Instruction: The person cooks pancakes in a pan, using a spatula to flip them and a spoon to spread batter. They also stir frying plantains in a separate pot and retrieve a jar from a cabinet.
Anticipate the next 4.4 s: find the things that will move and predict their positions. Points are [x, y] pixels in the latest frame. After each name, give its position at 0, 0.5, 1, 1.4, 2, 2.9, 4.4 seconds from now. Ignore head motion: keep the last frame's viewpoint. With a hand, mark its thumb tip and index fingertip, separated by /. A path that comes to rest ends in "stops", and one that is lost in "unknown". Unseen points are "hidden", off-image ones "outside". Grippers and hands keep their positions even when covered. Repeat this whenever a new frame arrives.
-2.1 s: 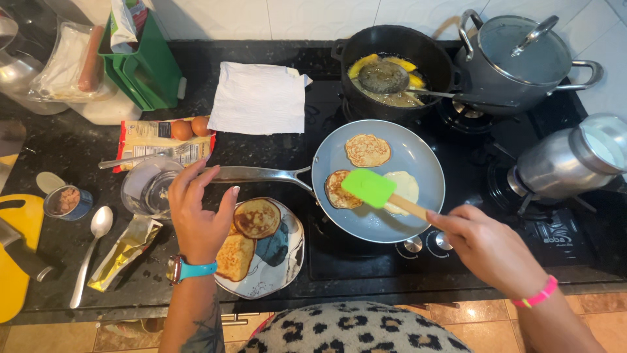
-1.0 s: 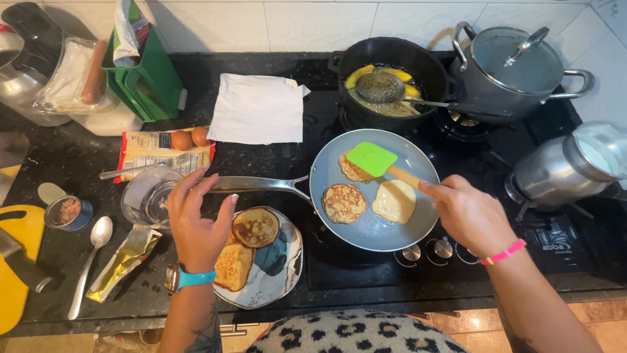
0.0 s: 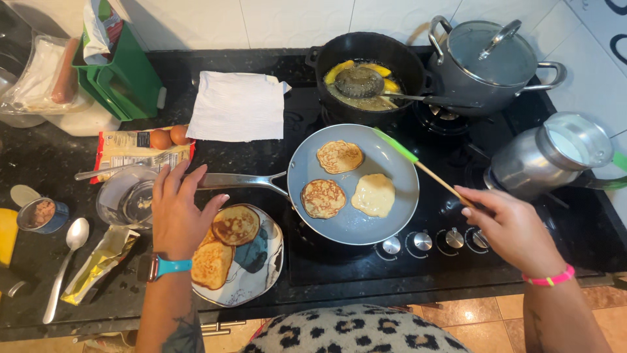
green spatula with wooden handle: [416, 163] [401, 190] [359, 180] [245, 240] [249, 226] [289, 242] [300, 240]
golden oblong pancake: [212, 264] [212, 264] [212, 264] [212, 264] [216, 258] [248, 272] [248, 272]
left hand: [222, 196]/[202, 167] [218, 205]/[197, 185] [185, 266]/[160, 250] [156, 277]/[134, 259] [207, 270]/[192, 241] [225, 258]/[215, 222] [248, 276]/[241, 209]
right hand: [467, 212]/[458, 189] [446, 240]/[438, 216] [410, 228]/[400, 206] [290, 279]/[280, 258] [281, 272]/[276, 255] [316, 297]/[315, 275] [330, 297]/[330, 274]

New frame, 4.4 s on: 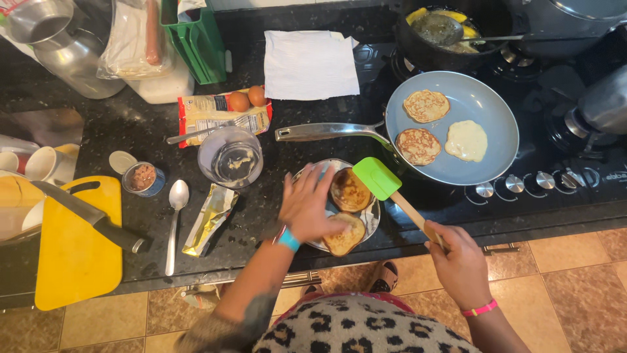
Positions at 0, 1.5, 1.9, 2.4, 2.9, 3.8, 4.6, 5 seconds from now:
green spatula with wooden handle: [394, 194] [354, 200] stops
metal slotted skimmer with black handle: [478, 39] [478, 39] [478, 39] [492, 28] [554, 0] outside [517, 24] [515, 23]
left hand: [349, 229]/[334, 167] [346, 186]/[343, 168] [329, 139]/[334, 117] [342, 124]/[349, 101] [370, 117]/[377, 84] [366, 121]/[371, 92] stops
right hand: [431, 245]/[428, 223] [525, 157]/[532, 142] [557, 59]/[570, 50] [561, 17]/[553, 12] [624, 16]/[616, 3] [579, 20]/[575, 6] outside outside

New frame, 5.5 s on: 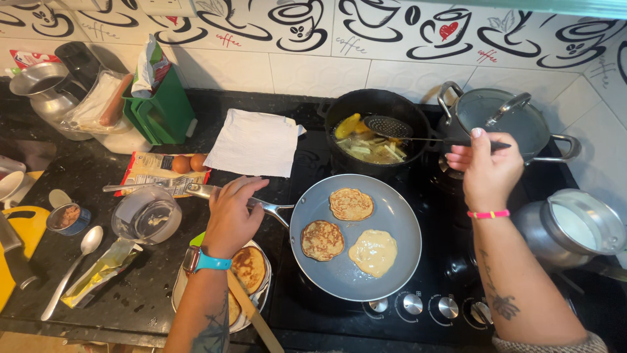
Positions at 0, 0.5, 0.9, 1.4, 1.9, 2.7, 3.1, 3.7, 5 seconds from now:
metal slotted skimmer with black handle: [426, 139] [417, 148] [417, 142] [422, 131] [412, 146] [422, 133] [398, 148] [409, 151] [410, 147]
right hand: [477, 129]/[479, 138] [467, 130]/[466, 142] [471, 130]/[473, 139] [488, 118]/[486, 129] [448, 126]/[450, 138] [443, 127]/[446, 133] [419, 138]/[423, 144] [453, 127]/[453, 139] [463, 178]/[454, 164]

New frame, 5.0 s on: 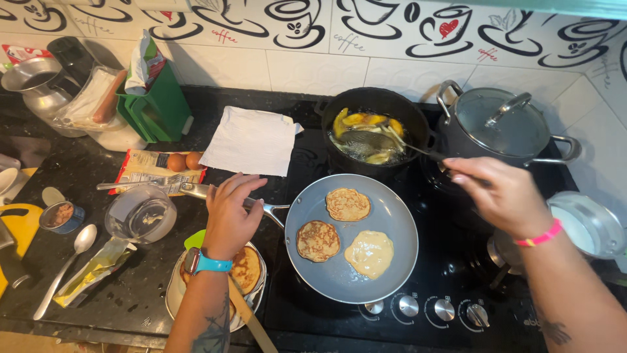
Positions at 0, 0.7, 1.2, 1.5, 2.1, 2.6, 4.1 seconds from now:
metal slotted skimmer with black handle: [409, 146] [421, 141] [417, 132] [414, 130] [410, 141] [409, 153] [410, 145]
right hand: [461, 179]/[452, 164] [482, 166]/[475, 155] [474, 159]/[468, 149] [483, 157]/[476, 150] [469, 157]/[463, 150] [483, 165]/[475, 157] [453, 179]/[449, 171]

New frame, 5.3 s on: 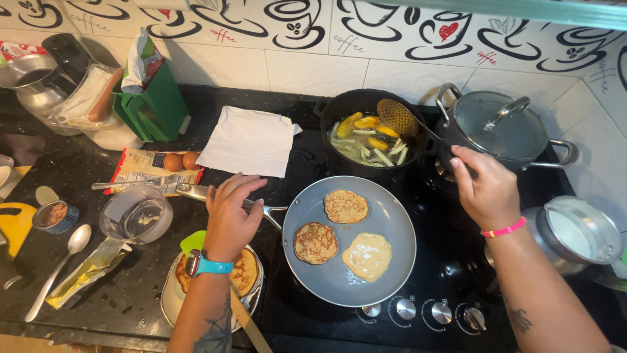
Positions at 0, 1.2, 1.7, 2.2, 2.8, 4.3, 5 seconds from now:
metal slotted skimmer with black handle: [425, 131] [424, 126] [400, 151] [406, 130] [403, 149] [418, 122] [425, 132]
left hand: [258, 203]/[266, 183] [259, 202]/[267, 182] [263, 203]/[268, 183] [259, 204]/[265, 184] [250, 197]/[252, 182] [241, 197]/[244, 182] [242, 198]/[244, 182]
right hand: [459, 160]/[456, 151] [466, 149]/[462, 143] [428, 200]/[425, 190] [429, 181]/[426, 169] [431, 196]/[428, 186] [467, 145]/[463, 138] [473, 164]/[469, 156]

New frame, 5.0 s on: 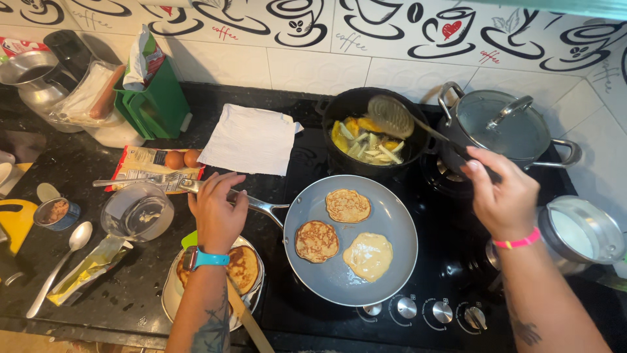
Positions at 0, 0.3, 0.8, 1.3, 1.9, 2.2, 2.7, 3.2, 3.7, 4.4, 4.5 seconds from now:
metal slotted skimmer with black handle: [427, 129] [433, 131] [410, 138] [394, 130] [391, 136] [392, 139] [425, 109] [407, 133] [396, 141] [365, 164] [365, 164]
left hand: [243, 196]/[246, 180] [244, 195]/[247, 180] [245, 196]/[248, 180] [244, 195]/[244, 179] [243, 194]/[243, 179] [244, 195]/[244, 180] [241, 197]/[244, 180] [248, 198]/[248, 183] [251, 232]/[254, 217] [178, 302]/[183, 289] [132, 330]/[134, 317]
right hand: [475, 162]/[471, 154] [471, 174]/[468, 163] [469, 163]/[465, 157] [438, 150]/[434, 146] [438, 144]/[432, 144] [448, 144]/[440, 145] [482, 153]/[480, 143] [439, 190]/[437, 178] [429, 195]/[424, 185] [306, 266]/[313, 269] [231, 300]/[241, 303]

